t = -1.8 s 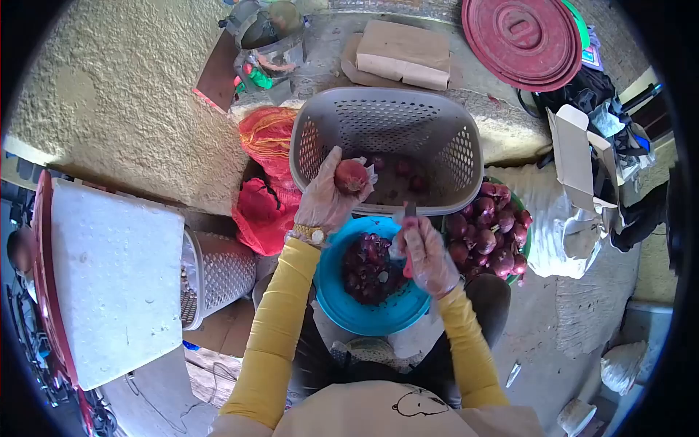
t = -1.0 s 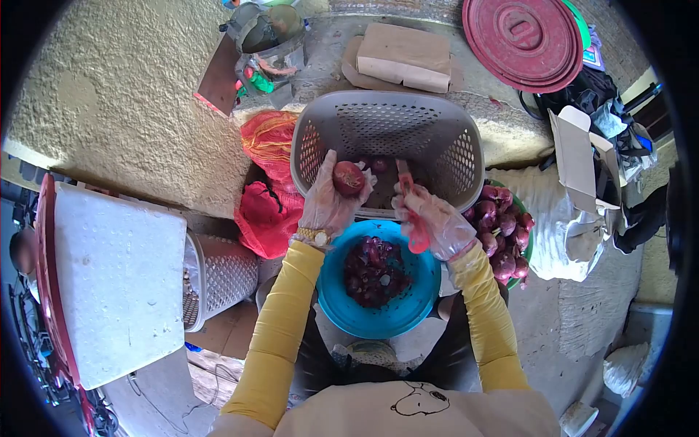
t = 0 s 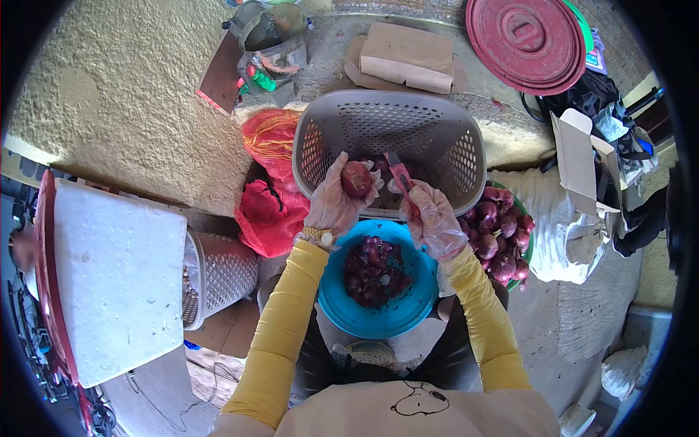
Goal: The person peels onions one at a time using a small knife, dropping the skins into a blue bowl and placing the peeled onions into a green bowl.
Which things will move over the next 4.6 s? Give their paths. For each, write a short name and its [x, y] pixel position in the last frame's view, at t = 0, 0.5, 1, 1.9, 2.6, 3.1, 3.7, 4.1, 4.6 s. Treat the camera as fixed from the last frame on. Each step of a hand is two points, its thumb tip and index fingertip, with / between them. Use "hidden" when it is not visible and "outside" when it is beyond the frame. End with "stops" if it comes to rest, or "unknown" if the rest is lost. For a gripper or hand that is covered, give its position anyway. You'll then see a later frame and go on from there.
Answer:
red onion: [356, 179] [365, 180] [381, 197] [385, 201] [384, 204] [382, 200] [380, 204] [374, 201] [380, 203]
small knife with pink handle: [403, 185] [419, 187] [412, 198] [409, 200] [406, 203] [403, 204] [407, 202] [399, 205] [406, 204]
left hand: [340, 154]/[365, 164] [347, 156]/[375, 163] [370, 167]/[392, 182] [378, 181]/[394, 189] [394, 218]/[387, 183] [377, 186]/[388, 185] [380, 185]/[390, 186] [374, 185]/[379, 178] [381, 178]/[394, 180]
right hand: [414, 185]/[400, 193] [424, 178]/[405, 170] [393, 218]/[418, 201] [392, 221]/[417, 196] [390, 223]/[414, 205] [385, 221]/[411, 207] [390, 220]/[409, 202] [378, 226]/[401, 207] [390, 224]/[411, 209]

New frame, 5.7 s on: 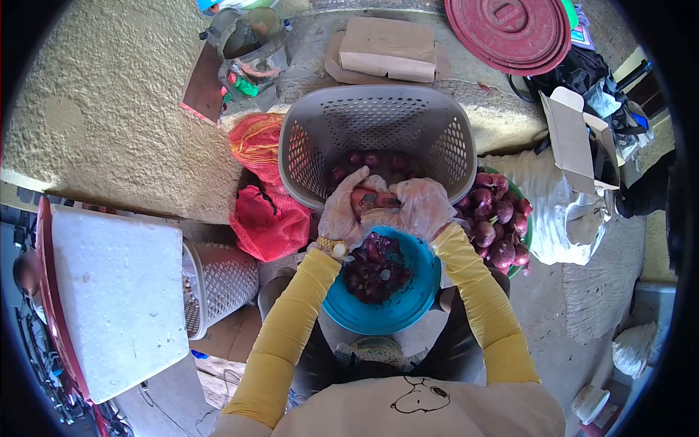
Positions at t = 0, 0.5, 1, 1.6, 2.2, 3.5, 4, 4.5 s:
left hand: [360, 174]/[370, 182] [341, 163]/[354, 175] [358, 172]/[369, 179] [359, 166]/[372, 180] [335, 169]/[344, 181] [338, 166]/[349, 182] [354, 165]/[368, 179] [335, 160]/[345, 176]
right hand: [370, 222]/[391, 201] [365, 216]/[379, 201] [367, 220]/[390, 197] [372, 221]/[395, 200] [359, 221]/[383, 200] [357, 213]/[383, 206] [367, 218]/[389, 202] [361, 212]/[382, 201]

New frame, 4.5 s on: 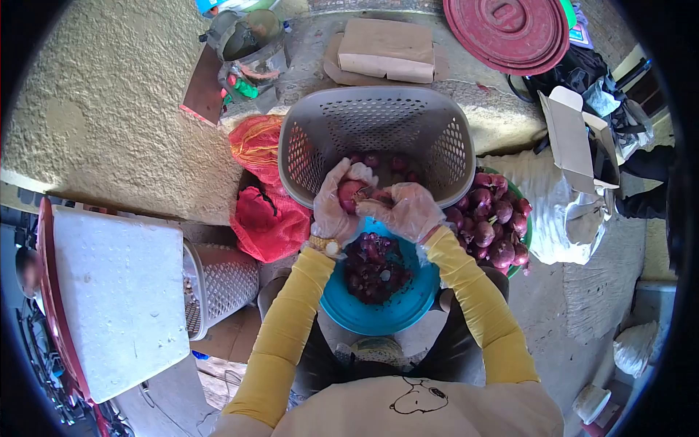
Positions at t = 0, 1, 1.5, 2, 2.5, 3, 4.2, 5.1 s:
small knife with pink handle: [381, 196] [388, 198] [378, 198] [386, 200] [378, 198] [377, 199] [400, 187] [399, 189]
left hand: [334, 161]/[344, 177] [357, 164]/[369, 177] [332, 168]/[342, 182] [351, 166]/[357, 183] [327, 166]/[342, 179] [323, 168]/[341, 174] [345, 161]/[364, 156] [352, 161]/[373, 169]
right hand: [359, 213]/[381, 202] [367, 219]/[390, 198] [354, 219]/[378, 206] [364, 222]/[389, 202] [353, 214]/[372, 209] [352, 209]/[374, 214] [377, 208]/[396, 191] [378, 209]/[402, 191]

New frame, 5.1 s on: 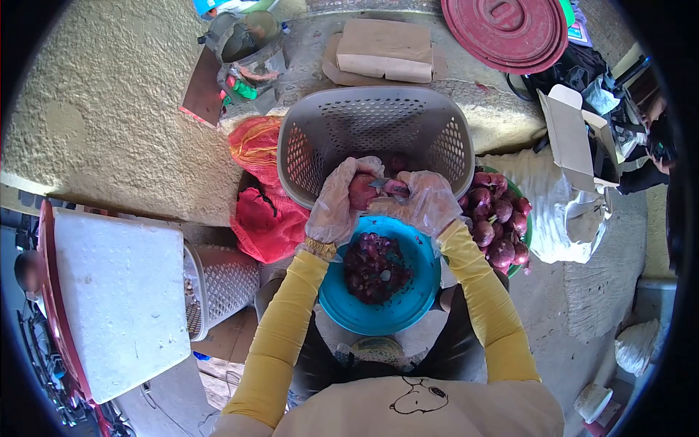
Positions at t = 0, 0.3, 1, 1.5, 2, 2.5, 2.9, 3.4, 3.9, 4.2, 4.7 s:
red onion: [364, 191] [363, 192] [358, 188] [368, 187] [361, 190] [362, 192] [362, 192] [360, 193] [362, 194] [360, 197] [345, 190]
small knife with pink handle: [396, 189] [400, 182] [404, 177] [403, 174] [394, 189] [392, 192] [391, 194] [391, 199] [388, 199] [386, 212] [379, 227]
left hand: [349, 161]/[371, 170] [345, 162]/[368, 171] [338, 156]/[369, 165] [352, 162]/[375, 164] [338, 157]/[372, 172] [341, 156]/[374, 176] [341, 156]/[375, 179] [337, 155]/[372, 179] [339, 157]/[371, 182] [339, 159]/[371, 184] [319, 155]/[355, 170]
right hand: [376, 209]/[400, 191] [376, 203]/[398, 185] [380, 200]/[398, 183] [378, 197]/[389, 183] [368, 215]/[396, 189] [373, 214]/[396, 195] [372, 212]/[391, 196] [373, 226]/[399, 198] [369, 225]/[394, 195] [372, 234]/[390, 207] [365, 254]/[390, 232]

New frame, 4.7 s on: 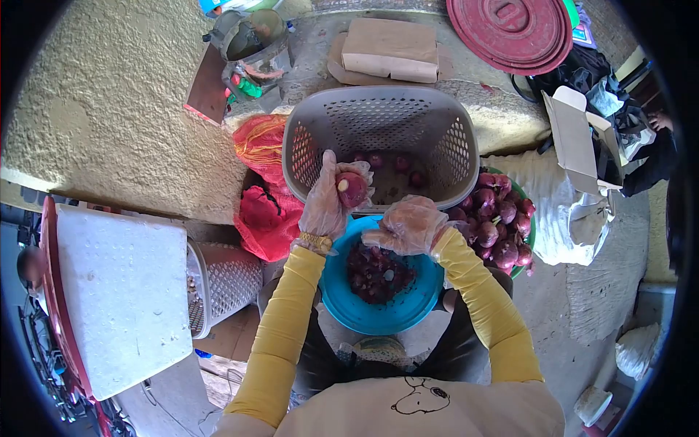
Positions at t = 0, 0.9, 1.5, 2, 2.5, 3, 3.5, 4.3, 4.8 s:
red onion: [351, 189] [368, 186] [370, 196] [371, 196] [372, 199] [363, 196] [364, 193] stops
small knife with pink handle: [384, 226] [398, 188] [401, 191] [398, 195] [396, 201] [385, 222] [392, 206] [394, 198] [395, 195]
left hand: [325, 154]/[360, 169] [352, 161]/[376, 167] [357, 164]/[381, 177] [363, 164]/[384, 184] [368, 167]/[386, 189] [356, 163]/[374, 181] [353, 161]/[373, 177] [359, 165]/[376, 184] [360, 166]/[377, 185]
right hand: [370, 253]/[395, 232] [375, 211]/[402, 189] [386, 213]/[407, 186] [387, 218]/[405, 188] [382, 220]/[396, 201] [375, 245]/[400, 219] [372, 234]/[397, 208] [378, 218]/[400, 196] [381, 215]/[403, 196]

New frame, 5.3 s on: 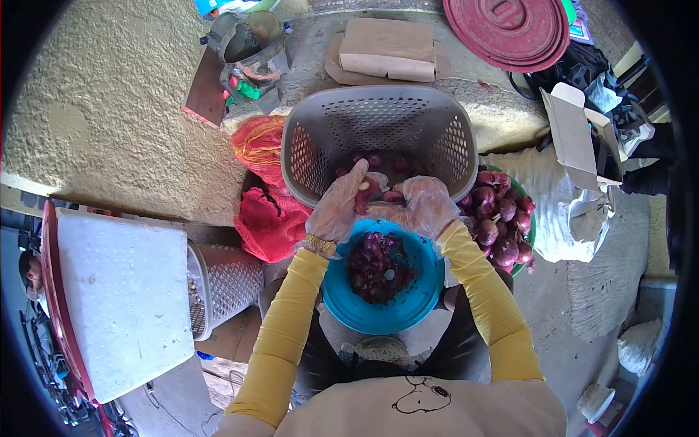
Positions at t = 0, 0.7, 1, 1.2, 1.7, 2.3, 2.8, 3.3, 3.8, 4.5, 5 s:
small knife with pink handle: [393, 197] [383, 222] [383, 230] [393, 204] [399, 196] [397, 205] [394, 195] [394, 198] [382, 220] [395, 193] [395, 193]
left hand: [358, 162]/[376, 188] [351, 160]/[370, 177] [347, 160]/[370, 176] [350, 159]/[377, 173] [361, 164]/[383, 190] [360, 164]/[383, 190] [348, 156]/[372, 180] [353, 157]/[377, 185] [335, 155]/[366, 172] [348, 158]/[375, 172] [354, 161]/[378, 176]
right hand: [379, 215]/[397, 193] [371, 240]/[390, 215] [372, 250]/[390, 221] [379, 238]/[396, 205] [386, 224]/[405, 192] [386, 225]/[401, 201] [376, 221]/[402, 193] [378, 217]/[398, 195] [369, 238]/[394, 215] [377, 213]/[403, 193] [382, 213]/[401, 192]

